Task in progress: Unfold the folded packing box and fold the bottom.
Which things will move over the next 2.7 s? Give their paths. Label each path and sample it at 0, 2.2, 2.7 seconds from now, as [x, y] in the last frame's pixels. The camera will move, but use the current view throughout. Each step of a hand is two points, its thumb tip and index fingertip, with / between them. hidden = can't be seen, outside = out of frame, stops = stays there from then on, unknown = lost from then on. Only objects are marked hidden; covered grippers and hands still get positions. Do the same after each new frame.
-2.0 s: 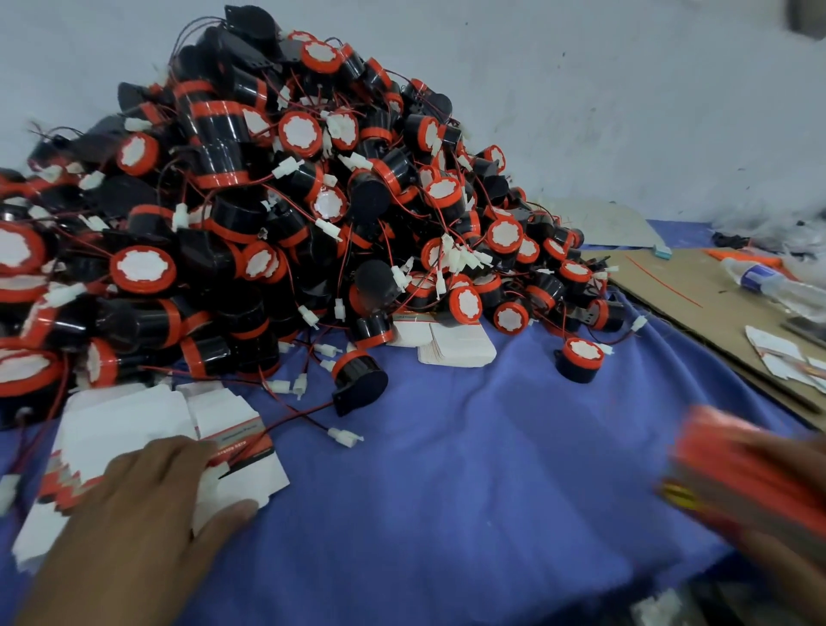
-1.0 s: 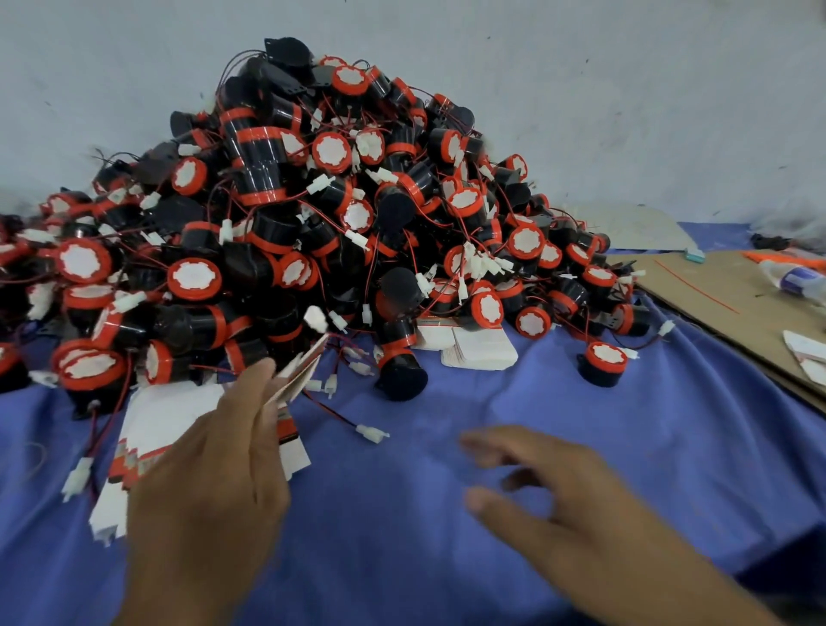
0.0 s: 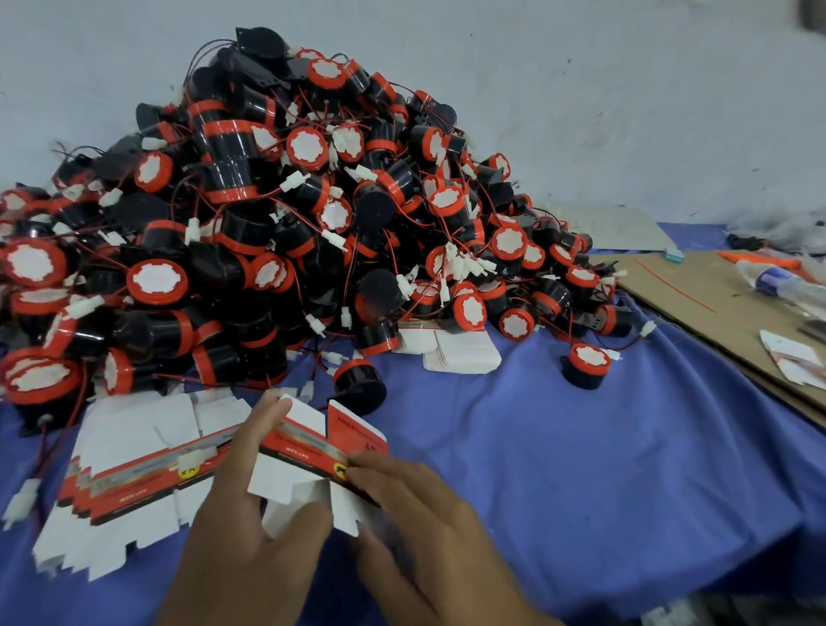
red and white packing box: [314, 458] [364, 476] [377, 478]
left hand: [331, 525]/[312, 401] [379, 489]/[348, 402] [387, 480]/[367, 452]
right hand: [346, 536]/[331, 462] [397, 520]/[392, 419] [393, 484]/[391, 407]

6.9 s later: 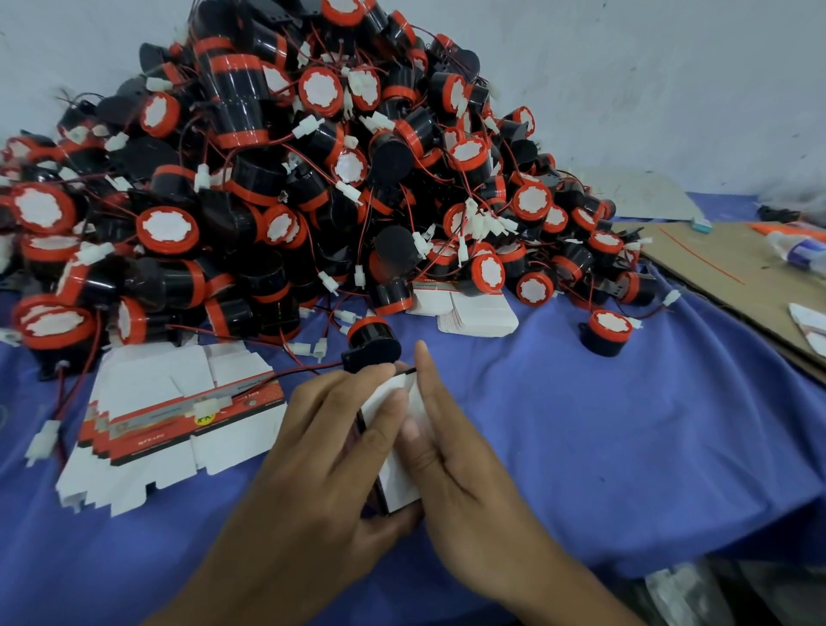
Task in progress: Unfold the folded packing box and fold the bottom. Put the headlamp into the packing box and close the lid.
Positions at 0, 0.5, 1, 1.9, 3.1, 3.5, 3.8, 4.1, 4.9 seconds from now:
red and white packing box: [391, 439] [391, 435] [401, 411] [367, 427] [347, 428] [343, 437] [350, 438] [357, 438] [356, 428]
black and red headlamp with wire: [370, 343] [370, 343] [370, 343] [370, 343] [440, 287] [375, 406] [379, 407] [371, 425] [375, 426]
right hand: [401, 426]/[410, 344] [401, 412]/[376, 363] [403, 460]/[404, 360] [379, 468]/[421, 457] [421, 285]/[427, 277] [354, 443]/[397, 409] [367, 438]/[377, 403] [373, 430]/[380, 441] [352, 419]/[341, 429]

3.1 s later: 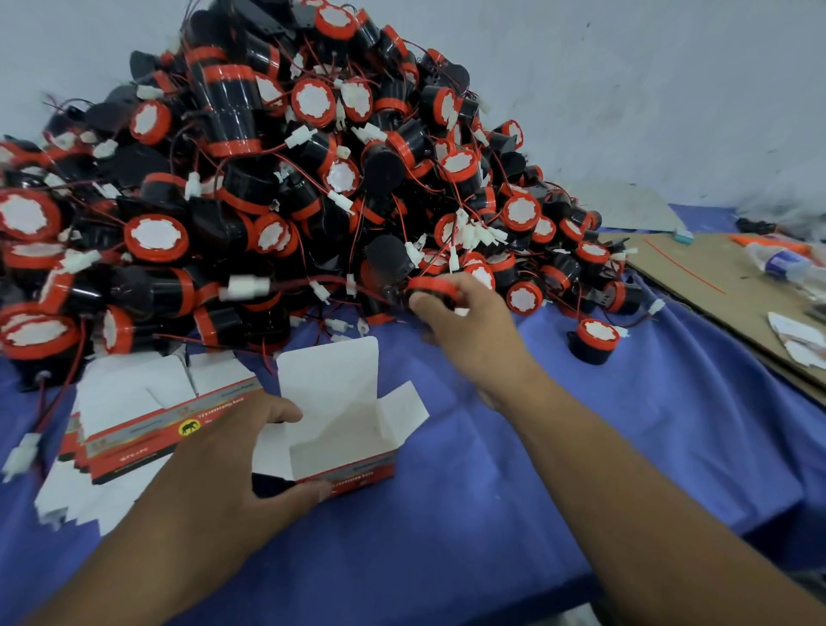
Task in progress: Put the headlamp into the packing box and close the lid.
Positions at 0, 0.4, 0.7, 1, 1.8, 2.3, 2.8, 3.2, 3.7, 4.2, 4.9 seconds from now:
red and white packing box: [338, 439] [335, 448] [342, 448] [350, 449] [347, 438] [359, 443] [361, 445] [359, 442] [363, 441] [380, 434] [382, 430]
black and red headlamp with wire: [432, 297] [368, 416] [372, 417] [363, 435] [368, 436] [370, 437] hidden hidden hidden [382, 433] [382, 433]
right hand: [412, 294]/[419, 287] [346, 454]/[390, 419] [359, 448]/[369, 413] [365, 440]/[372, 451] [344, 429]/[333, 440] [391, 432]/[369, 410] [384, 444]/[355, 435] [358, 430]/[348, 440] [368, 439]/[355, 467] [449, 383]/[439, 367] [393, 402]/[418, 342]

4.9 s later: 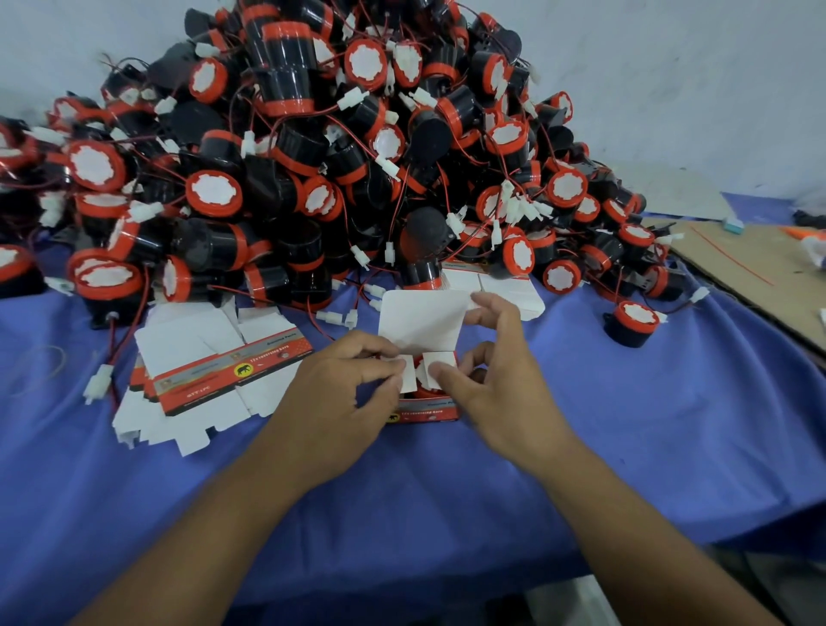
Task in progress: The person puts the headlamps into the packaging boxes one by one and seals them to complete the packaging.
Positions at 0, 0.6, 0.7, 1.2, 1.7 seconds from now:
left hand: [397, 376]/[410, 366] [411, 387]/[407, 346] [410, 385]/[406, 344] [399, 388]/[412, 347] [401, 405]/[420, 362]
right hand: [432, 362]/[462, 306] [445, 354]/[426, 352] [443, 364]/[425, 348] [436, 382]/[415, 352] [431, 402]/[414, 359]

